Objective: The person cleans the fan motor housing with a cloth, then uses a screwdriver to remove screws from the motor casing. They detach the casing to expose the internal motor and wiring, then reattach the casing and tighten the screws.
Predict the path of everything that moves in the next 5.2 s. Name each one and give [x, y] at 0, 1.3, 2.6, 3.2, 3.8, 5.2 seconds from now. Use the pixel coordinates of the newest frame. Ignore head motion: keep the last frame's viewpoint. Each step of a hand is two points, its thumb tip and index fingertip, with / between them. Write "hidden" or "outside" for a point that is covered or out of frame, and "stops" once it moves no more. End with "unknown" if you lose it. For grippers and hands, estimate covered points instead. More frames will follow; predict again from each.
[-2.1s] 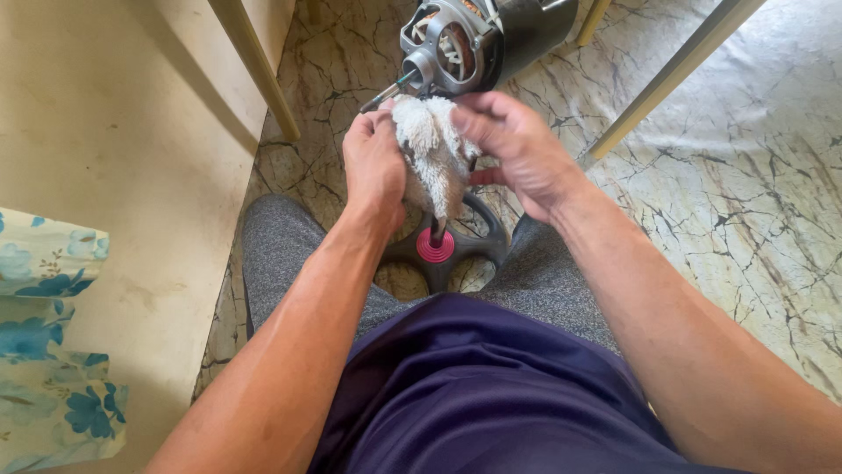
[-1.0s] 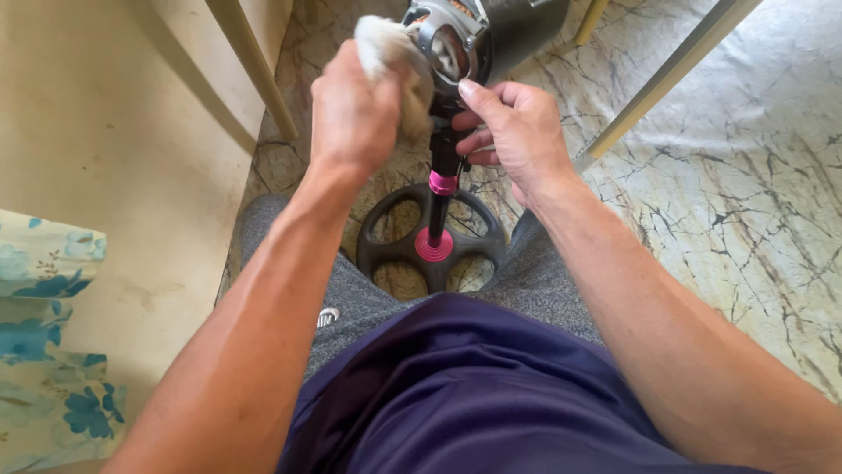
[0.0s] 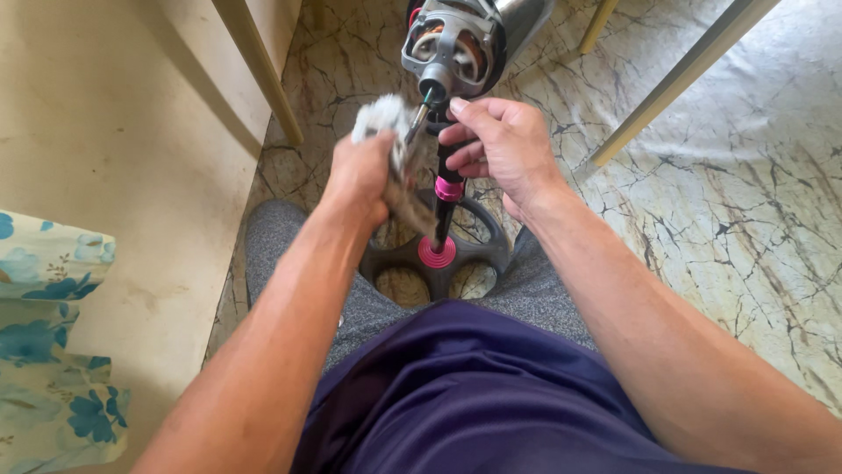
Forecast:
white cleaning cloth: [389, 142] [408, 141] [486, 78] [497, 73] [572, 7] [441, 17]
stand fan with black motor housing: [476, 37] [500, 53] outside outside outside outside
left hand: [394, 129]/[402, 125] [393, 118]/[400, 119] [415, 74]/[408, 82] outside outside outside
right hand: [460, 102]/[451, 124] [433, 122]/[420, 126] [520, 55]/[526, 43] [536, 36]/[535, 32] outside outside

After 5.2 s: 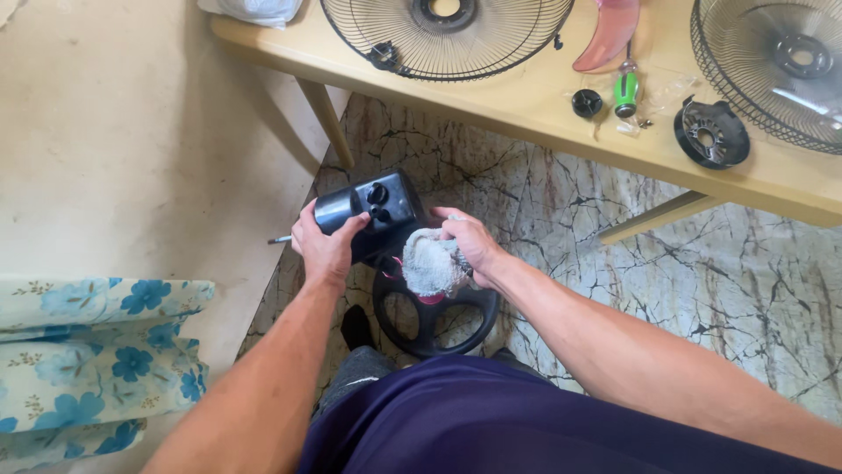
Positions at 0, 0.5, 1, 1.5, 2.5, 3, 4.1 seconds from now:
white cleaning cloth: [432, 262] [382, 266] [339, 271] [420, 226] [531, 87] [520, 88] [521, 80]
stand fan with black motor housing: [368, 215] [316, 215] [271, 217] [334, 208] [348, 189] [347, 193] [376, 230]
left hand: [367, 218]/[318, 201] [301, 215]/[277, 189] [247, 219]/[236, 195] [327, 209]/[292, 190] [337, 193]/[300, 177] [336, 196]/[300, 179] [364, 239]/[324, 214]
right hand: [443, 235]/[431, 209] [388, 239]/[375, 219] [347, 247]/[338, 224] [430, 203]/[423, 198] [541, 96]/[571, 78] [527, 97]/[535, 89] [632, 88]/[630, 103]

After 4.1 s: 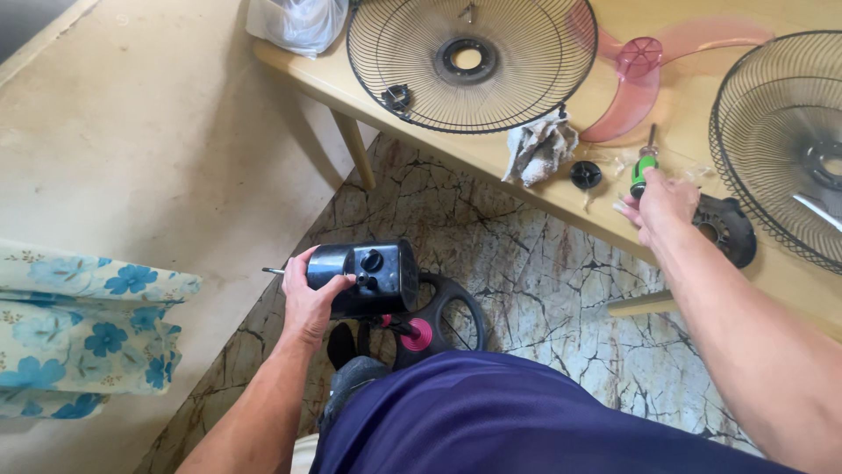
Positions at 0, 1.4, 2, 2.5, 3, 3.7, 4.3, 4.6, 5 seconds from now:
stand fan with black motor housing: [363, 278] [387, 301] [324, 264] [302, 243] [310, 242] [303, 227] [300, 237] stops
green-handled screwdriver: [646, 162] [517, 323] [428, 281] [407, 255] [407, 258] [398, 250] [388, 250] [389, 243] [389, 234]
left hand: [352, 282]/[321, 250] [380, 306]/[344, 271] [308, 264]/[280, 231] [281, 238]/[266, 211] [291, 239]/[283, 210] [307, 215]/[284, 199] [300, 234]/[281, 208] stops
right hand: [648, 169]/[644, 183] [533, 316]/[520, 320] [449, 276]/[445, 287] [429, 250]/[426, 257] [426, 251]/[423, 258] [418, 247]/[414, 250] [409, 244]/[408, 255] [407, 242]/[405, 244] [406, 217]/[410, 235]

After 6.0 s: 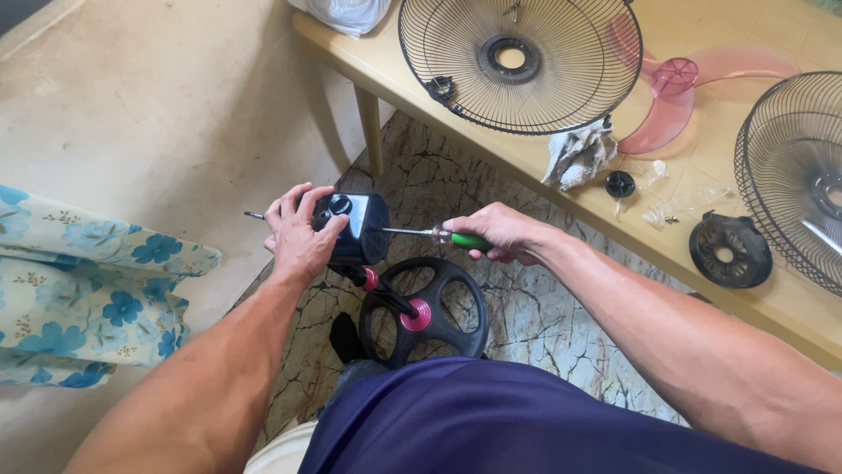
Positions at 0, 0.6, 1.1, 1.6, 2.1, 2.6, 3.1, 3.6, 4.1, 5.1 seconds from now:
left hand: [346, 225]/[332, 197] [345, 226]/[331, 198] [344, 226]/[328, 197] [346, 229]/[330, 200] [341, 232]/[325, 203] [344, 233]/[327, 205] [351, 235]/[334, 205] [351, 233]/[334, 204] [353, 236]/[337, 205] [358, 238]/[341, 208]
right hand: [447, 225]/[455, 245] [464, 219]/[461, 243] [460, 235]/[455, 230] [451, 226]/[458, 246] [456, 215]/[450, 233] [460, 226]/[455, 229] [465, 210]/[467, 236] [478, 205]/[475, 236] [483, 203]/[483, 221] [488, 203]/[485, 222]

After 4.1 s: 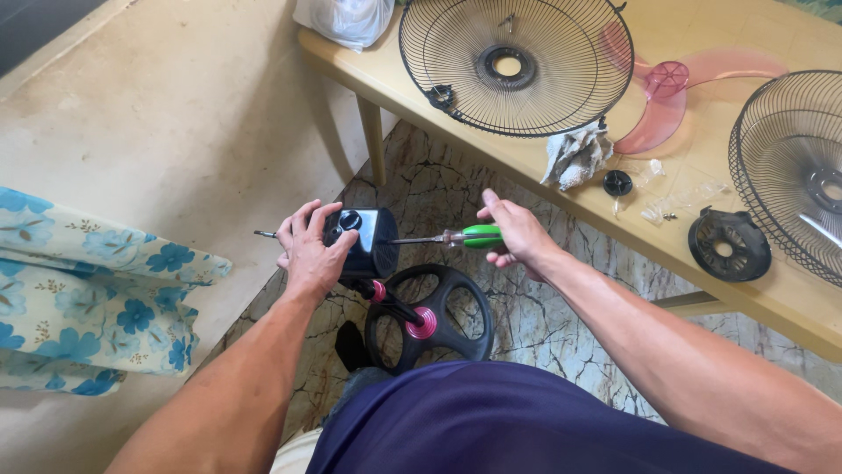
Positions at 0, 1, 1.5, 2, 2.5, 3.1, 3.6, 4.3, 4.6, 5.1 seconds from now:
right hand: [482, 206]/[483, 224] [487, 206]/[485, 225] [481, 223]/[479, 232] [477, 225]/[479, 218] [479, 221]/[480, 220] [477, 232]/[478, 218] [474, 222]/[479, 218] [483, 213]/[482, 237] [478, 213]/[480, 216] [479, 232]/[480, 220]

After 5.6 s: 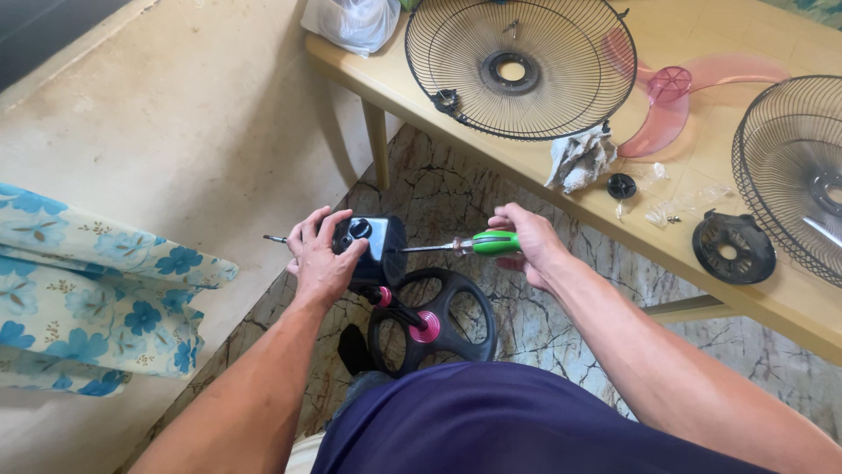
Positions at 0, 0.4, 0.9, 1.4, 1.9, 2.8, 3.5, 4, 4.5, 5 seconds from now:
green-handled screwdriver: [460, 246] [460, 240] [459, 247] [461, 244] [462, 247] [470, 247] [495, 262] [440, 264] [418, 263] [415, 264]
left hand: [367, 249]/[349, 218] [364, 247]/[347, 218] [365, 248]/[348, 218] [365, 248]/[348, 218] [365, 250]/[349, 220] [374, 253]/[358, 220] [378, 252]/[362, 222] [386, 252]/[368, 221] [362, 250]/[344, 221] [360, 252]/[342, 222]
right hand: [500, 213]/[492, 226] [489, 222]/[492, 223] [495, 229]/[491, 220] [491, 232]/[495, 226] [494, 233]/[492, 226] [512, 219]/[508, 230] [523, 212]/[524, 223] [421, 256]/[422, 252] [398, 252]/[399, 254] [395, 252]/[396, 258]

